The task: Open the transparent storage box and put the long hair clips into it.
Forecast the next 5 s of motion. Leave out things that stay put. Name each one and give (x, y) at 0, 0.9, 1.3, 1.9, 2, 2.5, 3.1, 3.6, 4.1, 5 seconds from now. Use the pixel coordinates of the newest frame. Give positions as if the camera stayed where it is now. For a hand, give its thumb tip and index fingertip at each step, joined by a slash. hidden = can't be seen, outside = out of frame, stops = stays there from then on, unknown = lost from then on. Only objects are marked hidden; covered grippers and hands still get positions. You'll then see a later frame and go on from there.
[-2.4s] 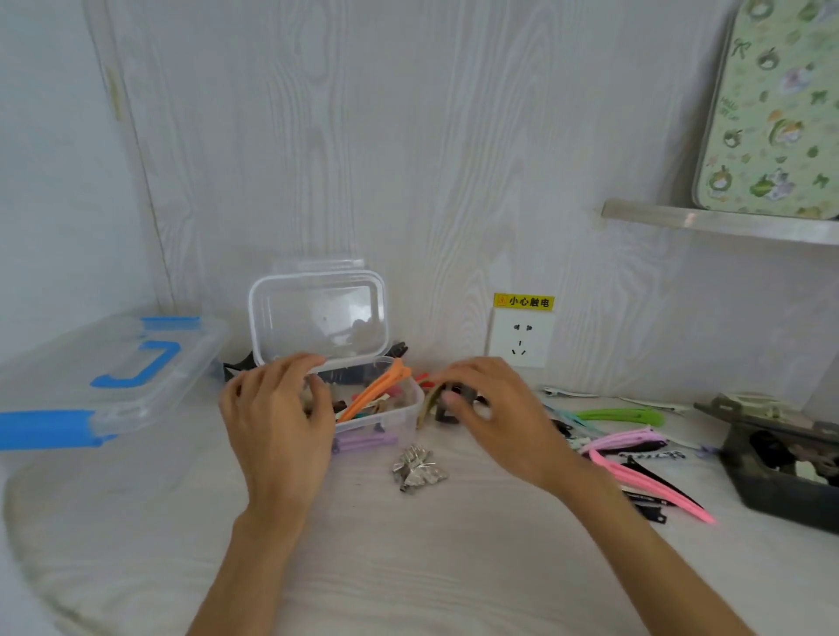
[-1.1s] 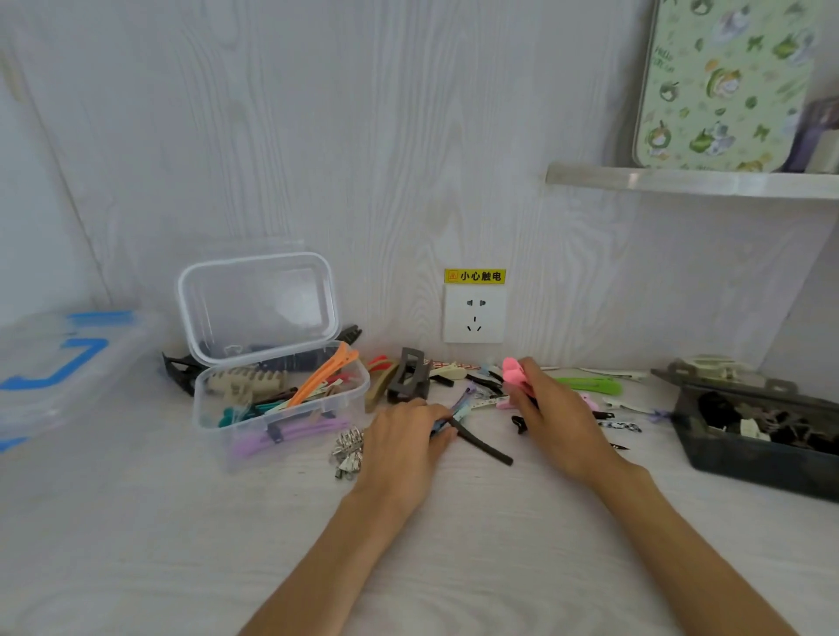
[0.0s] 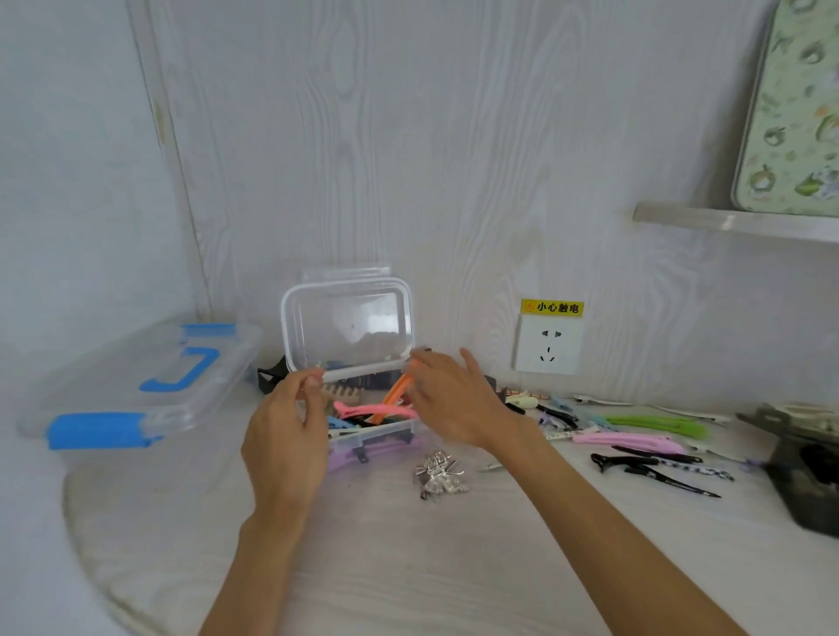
light pink long hair clip: (629, 441) (609, 442) (610, 442) (623, 415) (629, 410) (624, 413) (444, 380) (429, 390) stops
orange long hair clip: (395, 395) (410, 412) stops
dark brown flat hair clip: hidden (564, 482) (550, 472) (550, 470) (563, 470) (562, 477) (362, 349) (336, 409) stops
bunch of black and teal hair clips: hidden hidden hidden hidden hidden hidden (645, 460) (640, 458) (636, 456) (652, 431)
lavender slim hair clip: hidden hidden (517, 418) (517, 418) (517, 418) (517, 418) (517, 418) (517, 418) (528, 430) (551, 455)
left hand: (305, 380)/(317, 372) (563, 471)/(548, 450) (528, 433)/(518, 428) (559, 467)/(542, 447) (564, 454)/(554, 418) (560, 463)/(551, 452) (350, 364)/(352, 347) (495, 417)/(465, 383) (580, 449)/(537, 410) (551, 451)/(554, 442)
right hand: (410, 384)/(400, 374) (601, 454)/(588, 420) (590, 441)/(584, 429) (601, 410)/(599, 414) (605, 403)/(605, 412) (601, 409)/(598, 406) (427, 388)/(416, 375) (563, 424)/(549, 396) (622, 451)/(610, 431) (643, 431)/(636, 419)

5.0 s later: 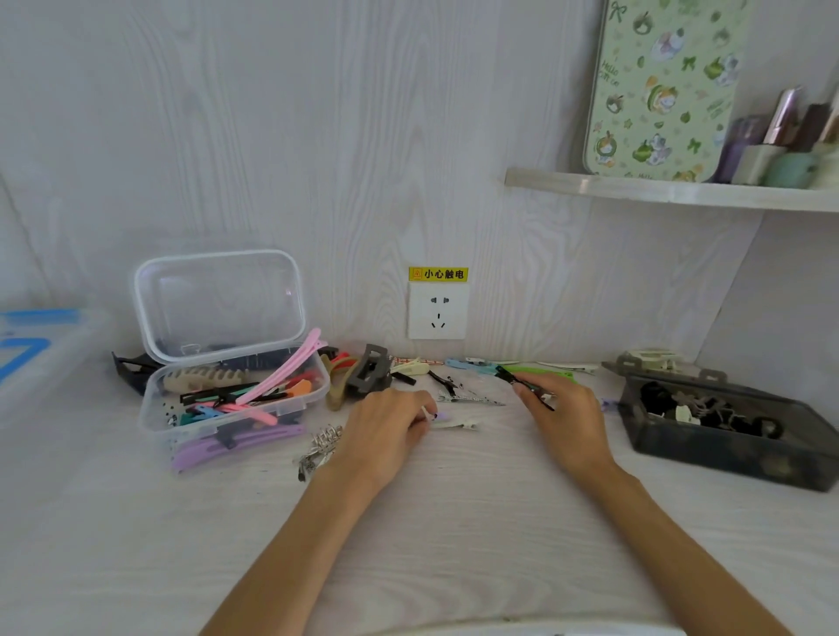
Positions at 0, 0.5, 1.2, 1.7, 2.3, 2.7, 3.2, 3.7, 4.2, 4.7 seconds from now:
bunch of black and teal hair clips: (522, 384) (360, 326) (285, 366) (238, 391) (238, 391) hidden hidden hidden hidden hidden
lavender slim hair clip: (437, 416) (263, 327) (230, 373) (207, 405) (207, 405) hidden hidden hidden hidden hidden
black long hair clip: hidden hidden hidden (456, 405) (459, 402) (466, 389) (263, 359) hidden hidden hidden
white flat hair clip: (454, 424) (454, 424) (454, 424) (439, 418) (422, 411) (258, 324) hidden hidden hidden hidden
small white hair clip: hidden (562, 395) (562, 395) (562, 395) (562, 395) (562, 395) (562, 395) (545, 397) (528, 399) (510, 401)
left hand: (433, 413)/(438, 404) (244, 335)/(260, 323) (301, 358)/(305, 358) (401, 433)/(382, 407) (424, 403)/(417, 395) (248, 334)/(251, 319) (188, 363)/(213, 346) (271, 349)/(290, 325) (422, 392)/(423, 376) (413, 387)/(416, 353)
right hand: (517, 385)/(512, 374) (368, 340)/(361, 323) (443, 381)/(438, 362) (479, 406)/(458, 399) (454, 405)/(449, 396) (457, 392)/(452, 392) (258, 362)/(252, 351) (450, 370)/(441, 352) (556, 409)/(539, 387) (518, 401)/(512, 401)

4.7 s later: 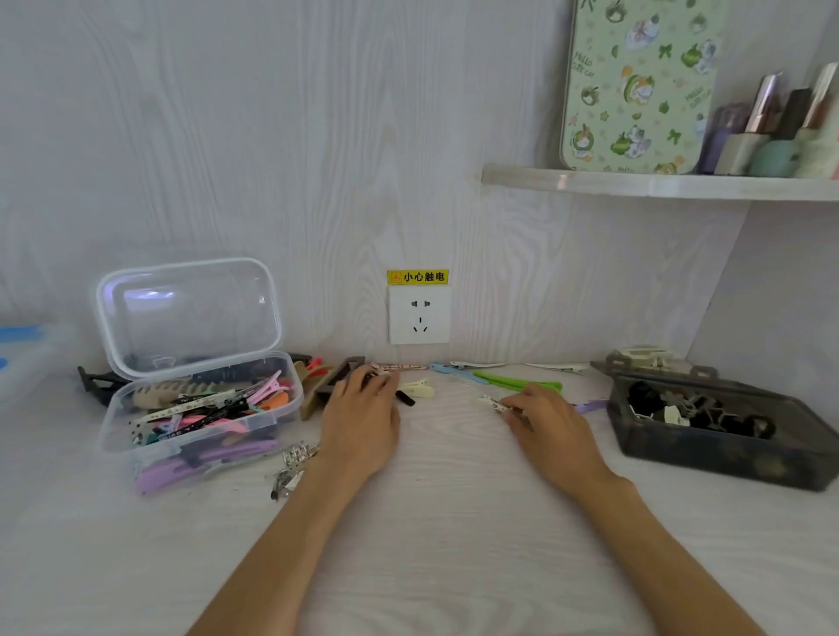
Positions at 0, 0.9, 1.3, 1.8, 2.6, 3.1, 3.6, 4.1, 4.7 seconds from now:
dark gray rectangular claw clip: (341, 378) (341, 378) (341, 378) (412, 391) (520, 396) stops
cream long hair clip: (414, 388) (194, 288) (206, 362) (206, 376) (208, 396) stops
small white hair clip: (496, 405) (365, 359) (214, 397) hidden hidden hidden hidden hidden hidden
red and white patterned hair clip: (406, 366) (406, 366) (406, 366) (406, 366) (416, 385) (400, 382) (310, 296) hidden hidden
light blue hair clip: (456, 372) (456, 372) (456, 372) (451, 370) (442, 366) (429, 391) (421, 334) (179, 356) (199, 417)
left hand: (393, 395)/(397, 359) (174, 306)/(179, 275) (144, 363)/(183, 348) (278, 331)/(295, 325) (406, 385)/(393, 374) (400, 381)/(385, 387) (305, 311)/(303, 318) (154, 389)/(179, 375) (340, 414)/(343, 403)
right hand: (503, 405)/(496, 406) (374, 367)/(362, 358) (222, 371)/(200, 367) (391, 404)/(404, 401) (458, 388)/(458, 344) (438, 381)/(435, 374) (431, 350)/(429, 340) (205, 361)/(201, 360) (442, 404)/(450, 379)

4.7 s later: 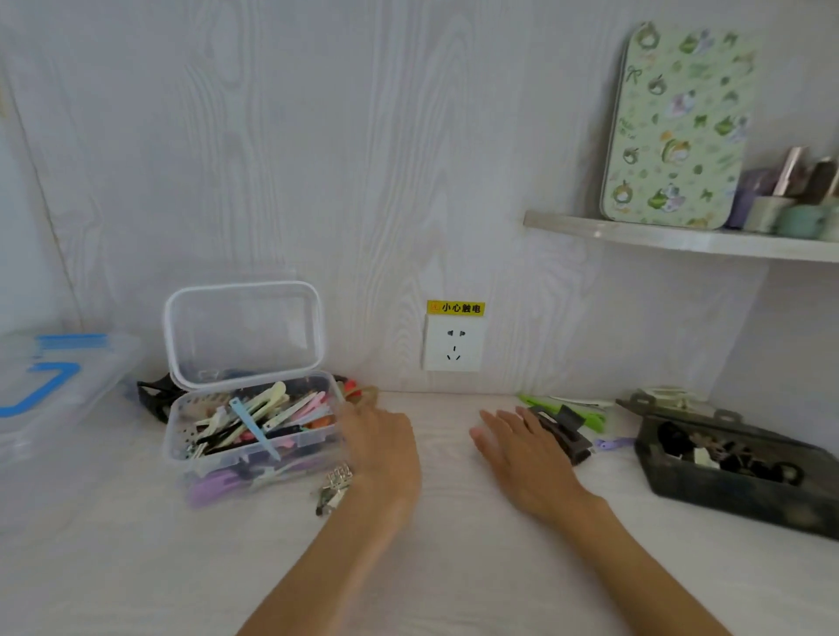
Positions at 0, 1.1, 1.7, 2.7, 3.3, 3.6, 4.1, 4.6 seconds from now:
dark gray rectangular claw clip: (564, 433) (564, 433) (544, 420) (403, 433) stops
green long hair clip: (564, 410) (564, 410) (564, 410) (525, 418) (495, 410) (346, 384) (255, 427) (258, 424)
small purple hair clip: (612, 443) (612, 443) (612, 443) (612, 443) (549, 427) (529, 428) (216, 426) hidden
left hand: (381, 435)/(382, 425) (241, 381)/(251, 393) (405, 361)/(426, 335) (487, 427)/(502, 383) (452, 407)/(475, 391) (296, 401)/(307, 387) (194, 421)/(209, 399) (317, 394)/(333, 374)
right hand: (477, 432)/(482, 408) (322, 382)/(312, 378) (544, 422)/(573, 391) (542, 427)/(533, 407) (525, 432)/(528, 433) (538, 426)/(533, 426) (288, 400)/(277, 399) (581, 458)/(585, 427)

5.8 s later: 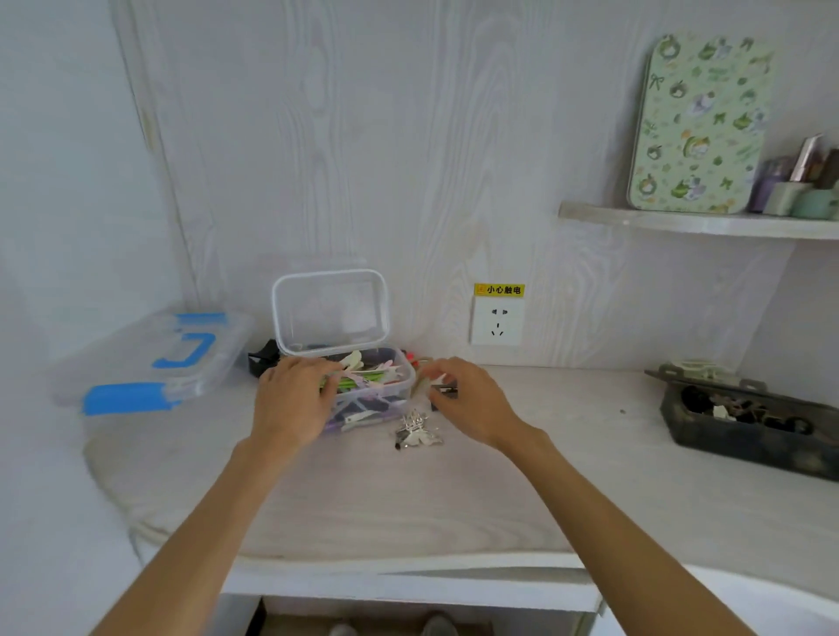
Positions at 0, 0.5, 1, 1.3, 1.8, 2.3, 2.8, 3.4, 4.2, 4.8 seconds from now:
small clear box with hinged lid: (357, 391) (357, 391) (357, 391) (357, 391) (357, 391) (357, 391) (357, 391) (357, 391) (350, 400) (356, 422)
dark translucent box of small clips: (754, 422) (754, 422) (754, 422) (748, 435) (613, 424) (577, 413) (626, 403) (669, 395) stops
red long hair clip: (410, 358) (410, 358) (410, 358) (410, 358) (410, 358) (410, 358) (410, 358) (410, 358) (399, 359) (448, 379)
pale yellow slim hair clip: hidden hidden hidden hidden (706, 373) (706, 373) (743, 381) (535, 339) (385, 434) (385, 434)
left hand: (337, 371)/(340, 360) (461, 361)/(472, 357) (626, 353)/(634, 362) (661, 392)/(629, 391) (546, 397)/(542, 402) (512, 386)/(508, 393) (552, 385)/(557, 389) (455, 352)/(464, 355) (305, 395)/(291, 366) (294, 426)/(297, 388)
right hand: (432, 389)/(413, 379) (526, 384)/(498, 380) (730, 387)/(730, 372) (737, 422)/(713, 423) (629, 408)/(599, 402) (726, 417)/(692, 384) (749, 386)/(741, 388) (526, 329)/(520, 330) (406, 362)/(387, 347) (468, 364)/(461, 375)

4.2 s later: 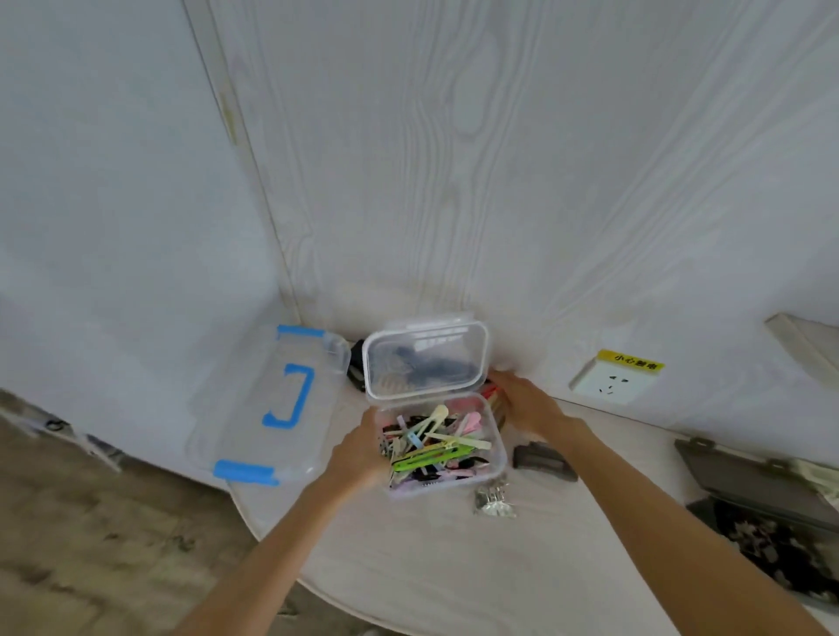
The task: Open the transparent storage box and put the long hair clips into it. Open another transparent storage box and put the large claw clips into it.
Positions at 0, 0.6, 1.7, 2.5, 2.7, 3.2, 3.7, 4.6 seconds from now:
small clear box with hinged lid: (437, 446) (439, 483) (517, 425) (532, 424) stops
large clear box with blue latches: (278, 417) (278, 417) (278, 417) (284, 414) (293, 442) (355, 513) (368, 512) (357, 503)
clear lid with blue handle: (275, 399) (275, 399) (275, 399) (279, 399) (289, 430) (352, 499) (365, 496) (295, 428)
red long hair clip: (489, 389) (537, 433) (532, 416) stops
left hand: (399, 462)/(384, 405) (390, 506)/(390, 440) (466, 429)/(456, 409) (244, 441)/(213, 475) (241, 471)/(236, 482) (255, 513)/(252, 535) (291, 529)/(262, 512) (187, 464)/(193, 481)
right hand: (496, 406)/(479, 374) (562, 429)/(550, 432) (574, 439)/(550, 408) (326, 369)/(335, 342) (333, 369)/(361, 375) (462, 490)/(459, 498) (442, 491)/(446, 462) (378, 370)/(376, 388)

